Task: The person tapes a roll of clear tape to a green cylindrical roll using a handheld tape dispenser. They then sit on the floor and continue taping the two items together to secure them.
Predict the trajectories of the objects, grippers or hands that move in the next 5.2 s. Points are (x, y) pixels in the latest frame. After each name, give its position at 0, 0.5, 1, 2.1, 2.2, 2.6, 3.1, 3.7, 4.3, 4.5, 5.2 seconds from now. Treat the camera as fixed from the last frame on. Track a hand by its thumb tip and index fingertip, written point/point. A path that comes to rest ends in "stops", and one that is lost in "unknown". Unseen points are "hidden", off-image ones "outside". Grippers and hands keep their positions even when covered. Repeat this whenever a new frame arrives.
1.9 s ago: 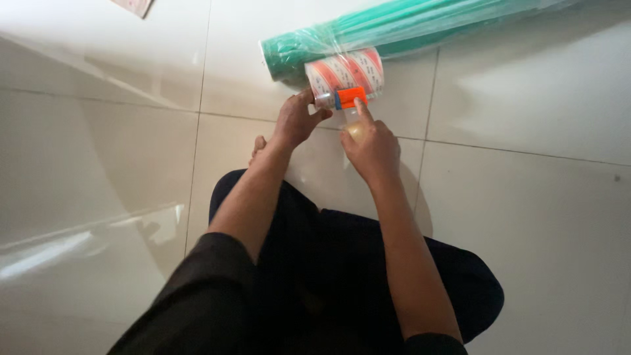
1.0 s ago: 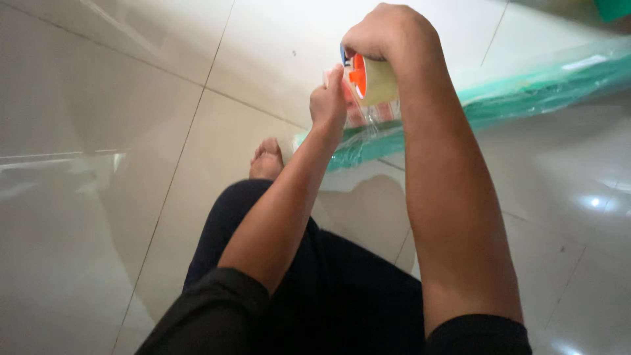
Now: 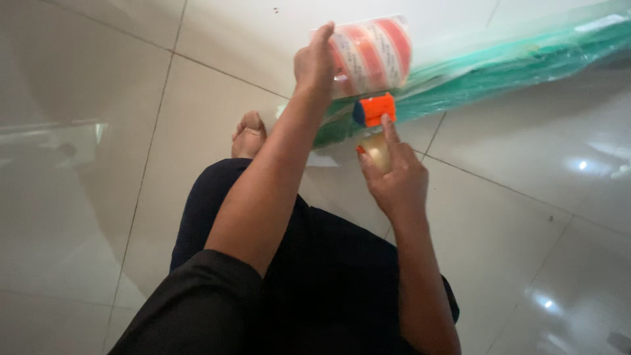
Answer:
orange handheld tape dispenser: (377, 130) (362, 144) (363, 132) (347, 103) (339, 108) (339, 114) (339, 114) (339, 114) (334, 118) (333, 118) (326, 130)
red-and-white striped tape roll pack: (369, 56) (360, 57) (375, 53) outside outside (403, 17) outside (354, 21) (351, 39) (351, 39) (346, 47)
long green plastic-wrapped roll: (478, 74) (488, 98) (562, 131) (525, 78) (491, 78) (575, 113) (578, 71) (443, 103) (440, 113) (431, 114) (453, 119)
left hand: (328, 23)/(338, 43) (323, 15)/(335, 44) (343, 110)/(291, 106) (308, 69)/(277, 14) (315, 80)/(295, 29) (389, 83)/(378, 35) (333, 38)/outside (297, 42)/(281, 24) (300, 63)/(276, 48) (303, 65)/(263, 32) (292, 81)/(292, 38)
right hand: (361, 154)/(387, 115) (361, 170)/(385, 138) (374, 167)/(415, 130) (331, 111)/(373, 82) (337, 118)/(384, 87) (445, 150)/(457, 148) (487, 19)/(499, 18) (453, 78)/(454, 80) (314, 128)/(353, 103) (308, 130)/(348, 102) (316, 143)/(349, 112)

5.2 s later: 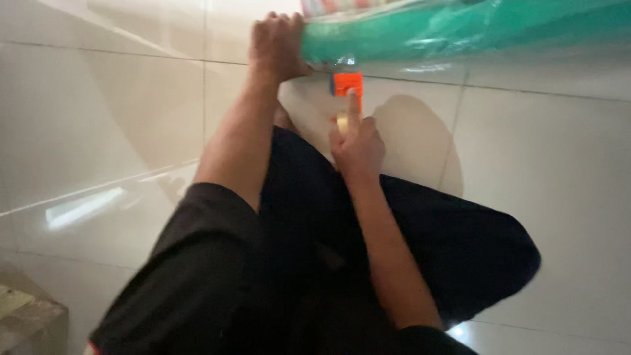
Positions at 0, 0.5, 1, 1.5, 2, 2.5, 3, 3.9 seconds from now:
orange handheld tape dispenser: (347, 102) (352, 110) (369, 125) (401, 169) (433, 159) (453, 136) (466, 134) (444, 178)
red-and-white striped tape roll pack: (340, 7) outside stops
long green plastic-wrapped roll: (468, 28) outside outside outside outside outside outside (477, 28)
left hand: (308, 67)/(296, 25) (347, 81)/(349, 15) (357, 72)/(366, 15) (351, 5)/outside (328, 43)/outside (322, 60)/outside outside/(264, 4) (406, 132)/(415, 129)
right hand: (329, 112)/(355, 70) (335, 128)/(357, 88) (350, 110)/(360, 80) (372, 152)/(382, 149) (450, 152)/(451, 123) (484, 136)/(482, 111) (506, 133)/(502, 107) (409, 219)/(495, 158)

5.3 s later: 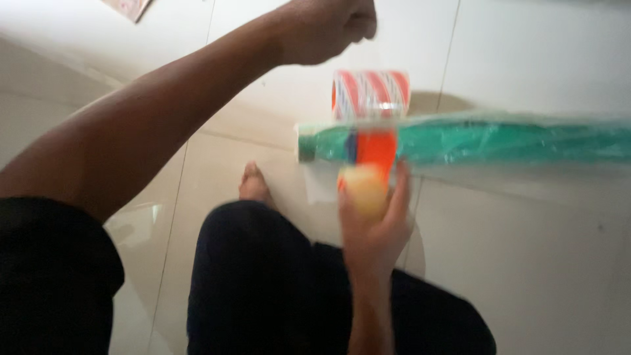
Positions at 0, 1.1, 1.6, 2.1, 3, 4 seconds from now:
orange handheld tape dispenser: (369, 172) (349, 191) (350, 193) (349, 183) (358, 174) (372, 72)
red-and-white striped tape roll pack: (371, 95) (371, 95) (371, 95) (371, 95) (375, 108) (347, 134)
long green plastic-wrapped roll: (478, 142) (478, 142) (478, 142) (478, 142) (496, 159) (492, 88)
left hand: (373, 22)/(369, 33) (343, 78)/(332, 79) (350, 78)/(350, 80) (348, 99)/(325, 80) (321, 130)/(295, 149) (341, 69)/(297, 37)
right hand: (347, 190)/(404, 161) (331, 205)/(367, 187) (332, 206)/(369, 188) (334, 202)/(360, 178) (339, 181)/(378, 141) (346, 51)/(360, 50)

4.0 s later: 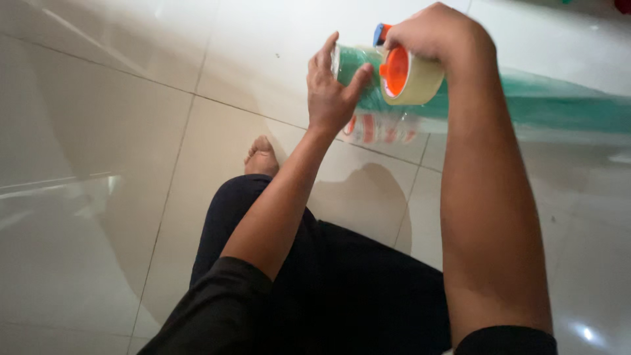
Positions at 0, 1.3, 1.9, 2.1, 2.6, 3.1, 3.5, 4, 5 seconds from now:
orange handheld tape dispenser: (404, 69) (373, 136) (387, 130) (402, 150) (391, 159) (387, 223) (389, 186) (376, 189) (371, 158)
red-and-white striped tape roll pack: (381, 126) (384, 106) (402, 112) (406, 148) (378, 171) (399, 158) (391, 147) (384, 141) (378, 124)
long green plastic-wrapped roll: (513, 101) (458, 91) (459, 109) (480, 129) (498, 149) (486, 145) (466, 147) (446, 147) (443, 142)
left hand: (375, 62)/(336, 23) (319, 75)/(300, 79) (368, 93)/(367, 107) (358, 117)/(356, 143) (359, 130)/(374, 143) (359, 126)/(367, 144) (358, 166)/(354, 149) (345, 145)/(352, 138) (346, 132)/(340, 114)
right hand: (384, 45)/(393, 46) (359, 149)/(387, 124) (373, 141)/(402, 109) (390, 164)/(414, 128) (387, 139)/(391, 131) (373, 231)/(400, 202) (378, 199)/(402, 173) (363, 205)/(389, 181) (362, 171)/(384, 140)

